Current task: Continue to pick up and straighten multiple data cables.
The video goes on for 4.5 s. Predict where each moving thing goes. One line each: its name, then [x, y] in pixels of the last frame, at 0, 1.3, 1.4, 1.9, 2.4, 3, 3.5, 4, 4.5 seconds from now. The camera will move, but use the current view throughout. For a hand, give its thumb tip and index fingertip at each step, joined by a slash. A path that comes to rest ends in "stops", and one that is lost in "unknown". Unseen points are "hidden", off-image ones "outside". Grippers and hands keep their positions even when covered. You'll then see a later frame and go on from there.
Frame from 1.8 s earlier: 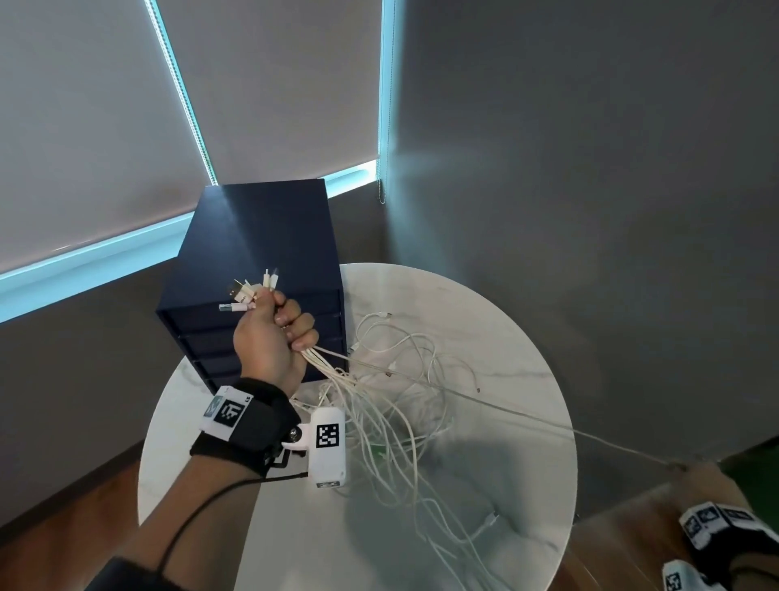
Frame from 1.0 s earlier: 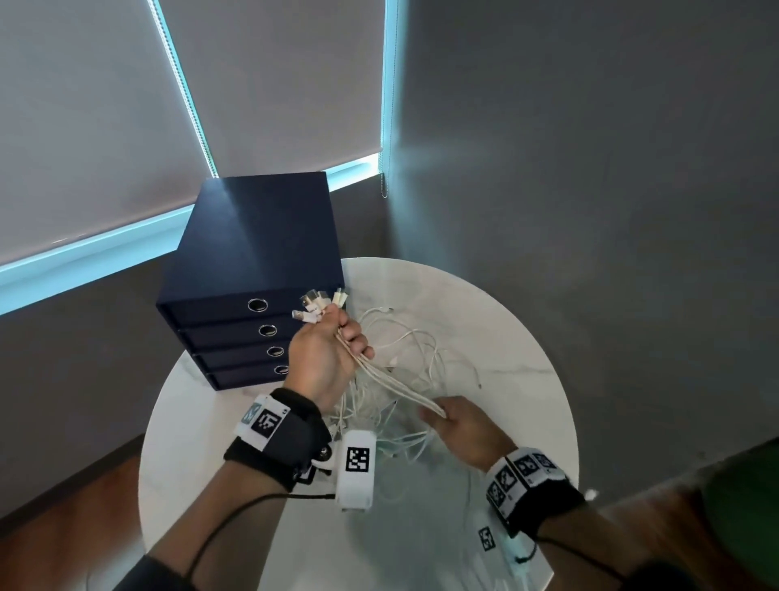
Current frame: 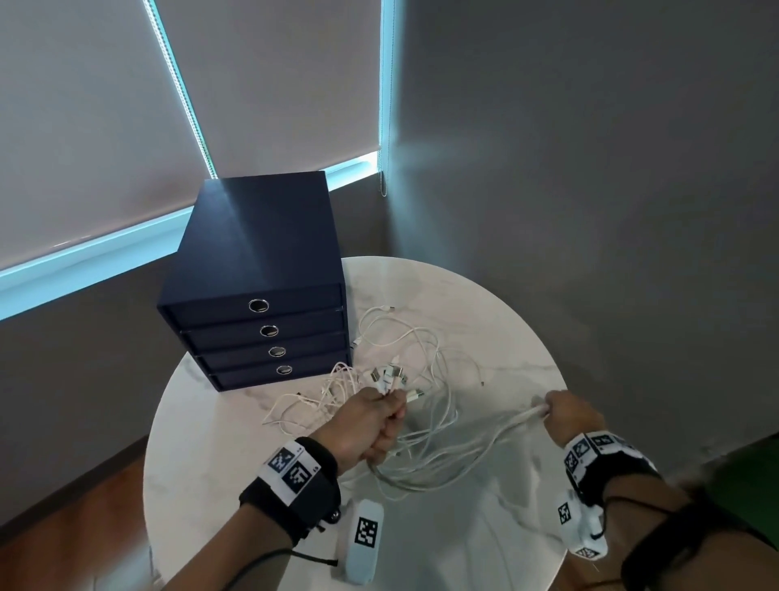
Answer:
bundle of white data cables: [428, 469] [416, 452] [416, 451] [393, 418] [415, 434] [409, 427] [401, 429] [413, 404] [401, 404]
white data cable with green tag: hidden hidden hidden hidden hidden [445, 367] [442, 364] [452, 240] hidden
left hand: [401, 389]/[395, 413] [398, 413]/[413, 421] [399, 415]/[417, 421] [376, 365]/[380, 378] [374, 369]/[374, 386] [371, 359]/[375, 377] [363, 363]/[365, 382] [369, 333]/[378, 354] [348, 339]/[368, 354]
right hand: [539, 405]/[546, 417] [395, 370]/[383, 381] [386, 367]/[378, 374] [391, 427]/[406, 437] [504, 423]/[510, 422] [442, 362]/[464, 376] [450, 361]/[455, 368] [444, 246]/[435, 272] [388, 333]/[389, 357]

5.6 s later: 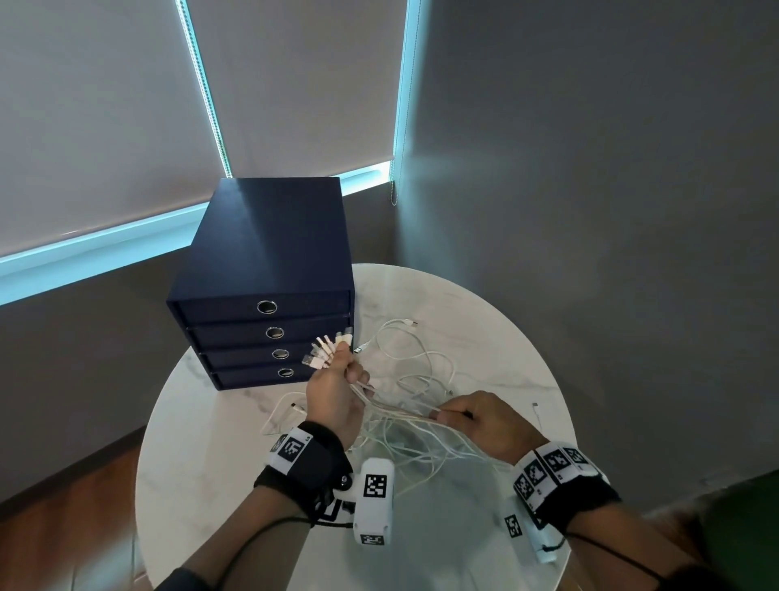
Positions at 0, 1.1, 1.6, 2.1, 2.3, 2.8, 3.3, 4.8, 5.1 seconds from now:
bundle of white data cables: [396, 417] [412, 434] [406, 438] [399, 447] [406, 444] [403, 450] [404, 443] [430, 438] [417, 480]
white data cable with green tag: [420, 412] [481, 263] [418, 355] [547, 226] [540, 269] [447, 353] [549, 239] hidden hidden
left hand: [344, 348]/[349, 363] [387, 349]/[393, 354] [392, 357]/[388, 371] [368, 362]/[367, 367] [374, 359]/[366, 370] [386, 365]/[381, 377] [361, 350]/[370, 363] [364, 345]/[361, 366] [380, 382]/[365, 398]
right hand: [435, 415]/[439, 425] [492, 271]/[494, 251] [415, 340]/[415, 366] [557, 229]/[554, 230] [553, 279]/[540, 280] [439, 323]/[435, 341] [572, 251]/[555, 262] [600, 409]/[605, 427] [577, 499]/[582, 486]

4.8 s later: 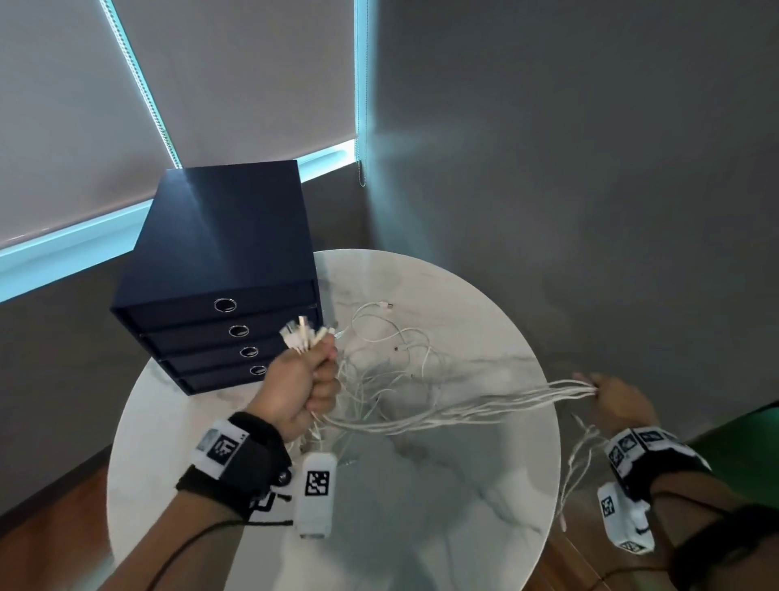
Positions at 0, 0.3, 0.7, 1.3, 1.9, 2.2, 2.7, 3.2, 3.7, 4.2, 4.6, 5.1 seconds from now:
bundle of white data cables: [408, 423] [399, 465] [392, 455] [387, 414] [396, 445] [400, 436] [395, 442] [395, 437] [401, 434] [400, 438] [378, 457] [375, 427]
white data cable: hidden [426, 366] [426, 366] [401, 339] [483, 223] [506, 303] [378, 352] [377, 350] [395, 316] [427, 283] [564, 131] [467, 214]
left hand: [330, 336]/[328, 359] [352, 373]/[335, 391] [351, 380]/[341, 388] [353, 341]/[365, 353] [358, 366]/[358, 377] [364, 355]/[358, 370] [368, 362]/[363, 373] [370, 361]/[363, 372] [365, 353]/[373, 353] [373, 340]/[360, 356] [330, 377]/[327, 393] [317, 336]/[318, 348]
right hand: [574, 376]/[581, 393] [558, 464]/[561, 452] [455, 378]/[442, 368] [394, 328]/[401, 313] [536, 174]/[544, 159] [517, 275]/[516, 278] [374, 345]/[380, 337] [373, 337]/[383, 345] [401, 302]/[416, 311] [449, 259]/[454, 270] [613, 107]/[614, 108] [497, 209]/[489, 217]

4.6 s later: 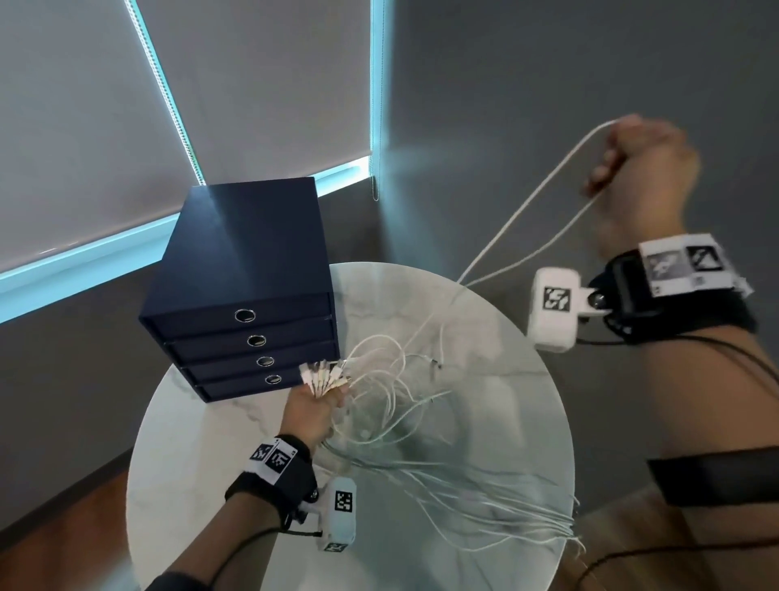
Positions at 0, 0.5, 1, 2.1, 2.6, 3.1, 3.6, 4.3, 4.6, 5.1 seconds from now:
bundle of white data cables: [389, 468] [387, 437] [411, 438] [405, 444] [371, 399] [378, 419] [399, 428] [388, 435] [398, 438] [375, 393]
white data cable: [572, 152] [478, 230] [459, 191] [486, 232] [396, 419] [471, 462] [473, 405] hidden hidden hidden
left hand: [343, 387]/[341, 402] [332, 347]/[333, 358] [380, 344]/[393, 350] [359, 345]/[363, 367] [340, 356]/[354, 359] [306, 355]/[314, 358] [340, 345]/[358, 354] [376, 357]/[398, 372] [393, 367]/[395, 389] [305, 310]/[314, 322]
right hand: [621, 129]/[621, 131] [508, 226]/[500, 234] [498, 168]/[480, 181] [508, 247]/[495, 245] [389, 401]/[382, 401] [516, 497]/[517, 496] [484, 400]/[489, 406] [379, 342]/[377, 343] [351, 345]/[347, 340] [414, 441]/[429, 443]

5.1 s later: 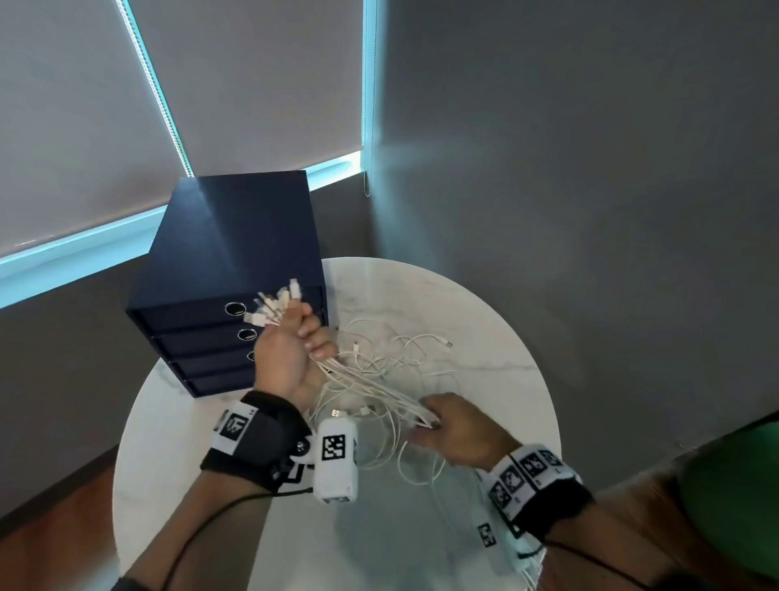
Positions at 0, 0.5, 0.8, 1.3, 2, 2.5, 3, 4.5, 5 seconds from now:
bundle of white data cables: [368, 386] [372, 370] [387, 383] [399, 445] [391, 429] [407, 435] [396, 416] [377, 413] [386, 415]
white data cable: hidden hidden hidden [423, 378] [418, 370] [421, 251] [385, 358] [530, 379] [528, 392]
left hand: [297, 304]/[307, 315] [249, 285]/[257, 298] [272, 305]/[280, 315] [337, 352]/[343, 367] [352, 346]/[360, 365] [376, 348]/[385, 363] [368, 350]/[381, 359] [292, 337]/[306, 342] [309, 336]/[325, 344]
right hand: [406, 434]/[421, 435] [539, 455]/[546, 462] [597, 433]/[605, 448] [557, 499]/[569, 483] [423, 364]/[427, 379] [441, 251]/[430, 265] [392, 343]/[393, 358] [585, 380]/[595, 388] [623, 423]/[621, 416]

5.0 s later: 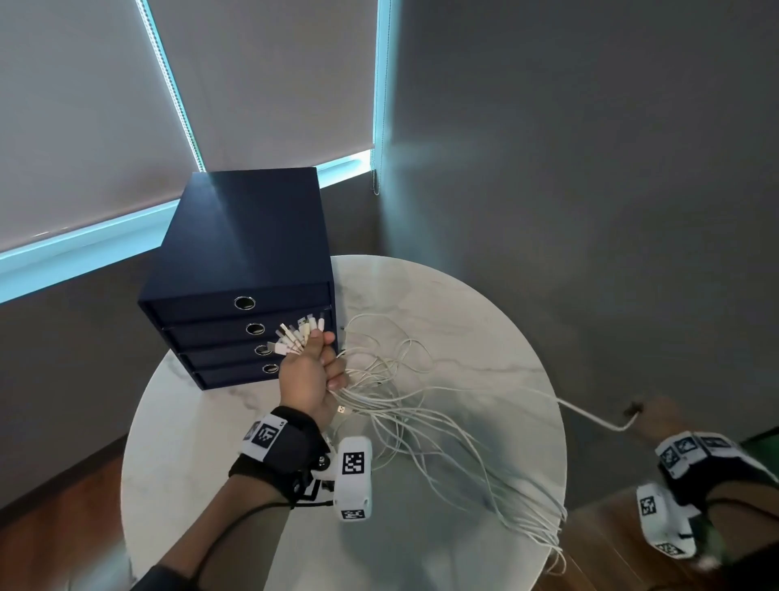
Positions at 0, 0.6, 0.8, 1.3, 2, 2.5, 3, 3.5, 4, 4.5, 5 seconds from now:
bundle of white data cables: [392, 412] [376, 378] [366, 391] [420, 456] [389, 480] [386, 507] [379, 503] [364, 489] [367, 482] [387, 453] [390, 453]
thin white data cable: hidden hidden [400, 353] [400, 353] [400, 353] [400, 353] [400, 353] [400, 353] [377, 386] [400, 363] [377, 317]
left hand: [317, 332]/[333, 340] [347, 310]/[359, 326] [288, 301]/[296, 316] [372, 385]/[362, 406] [387, 399]/[388, 422] [396, 448]/[399, 447] [348, 432]/[341, 452] [330, 419]/[322, 437] [333, 410]/[330, 425] [340, 383]/[341, 399] [346, 377]/[343, 395]
right hand: [631, 428]/[629, 421] [378, 412]/[387, 416] [450, 448]/[466, 461] [552, 385]/[560, 399] [363, 390]/[370, 374] [380, 407]/[381, 422] [426, 419]/[417, 424] [394, 415]/[375, 402] [400, 417]/[394, 418] [441, 378]/[422, 370] [399, 318]/[408, 343]

